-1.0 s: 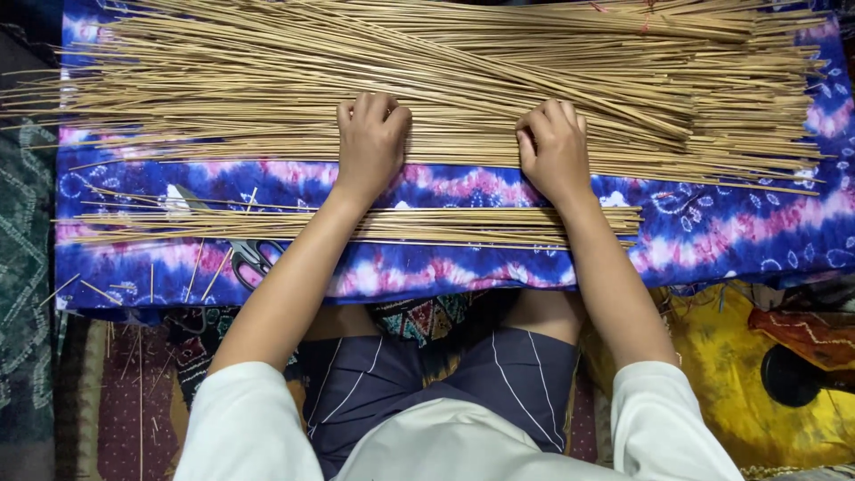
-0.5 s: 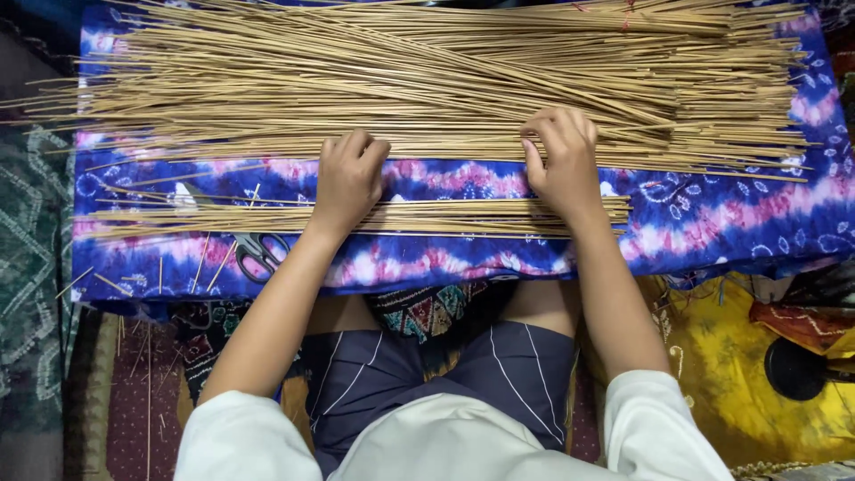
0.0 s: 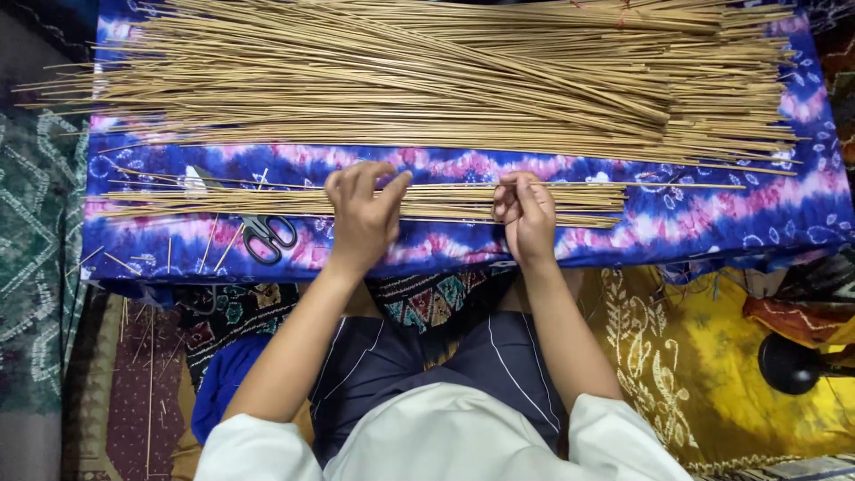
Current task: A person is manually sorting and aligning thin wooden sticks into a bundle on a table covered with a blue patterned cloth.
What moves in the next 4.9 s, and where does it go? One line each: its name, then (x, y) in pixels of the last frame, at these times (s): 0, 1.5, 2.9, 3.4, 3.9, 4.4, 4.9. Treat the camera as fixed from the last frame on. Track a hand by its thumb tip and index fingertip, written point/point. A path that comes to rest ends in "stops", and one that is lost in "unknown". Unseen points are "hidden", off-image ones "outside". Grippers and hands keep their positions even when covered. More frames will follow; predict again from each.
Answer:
thin wooden stick: (438, 184) (404, 205) (341, 224) (343, 229) (344, 231) (353, 208) (340, 211)
left hand: (401, 186)/(407, 176) (412, 200)/(420, 197) (428, 213)/(436, 207) (429, 212)/(433, 210) (434, 213)/(439, 211) (411, 197)/(416, 194) (411, 199)/(417, 198)
right hand: (524, 178)/(506, 178) (524, 196)/(503, 198) (517, 201)/(499, 202) (522, 199)/(504, 201) (513, 199)/(498, 201) (541, 192)/(526, 190) (540, 193)/(513, 197)

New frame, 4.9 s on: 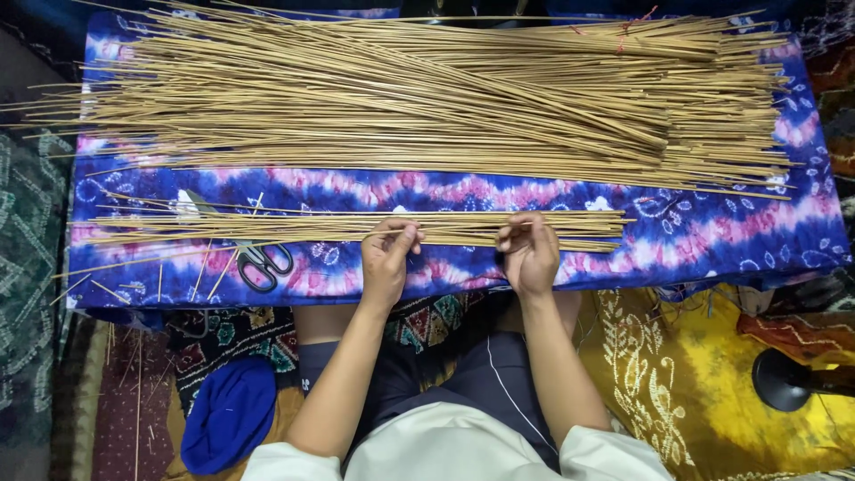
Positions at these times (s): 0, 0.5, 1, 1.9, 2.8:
thin wooden stick: (342, 238) (334, 232) (335, 229) (326, 207) (328, 207)
left hand: (414, 226)/(419, 224) (415, 226)/(421, 225) (412, 218)/(421, 215) (384, 199)/(395, 196) (412, 201)/(422, 196)
right hand: (540, 217)/(513, 220) (526, 218)/(504, 220) (532, 207)/(513, 209) (551, 189)/(532, 189) (525, 191)/(510, 190)

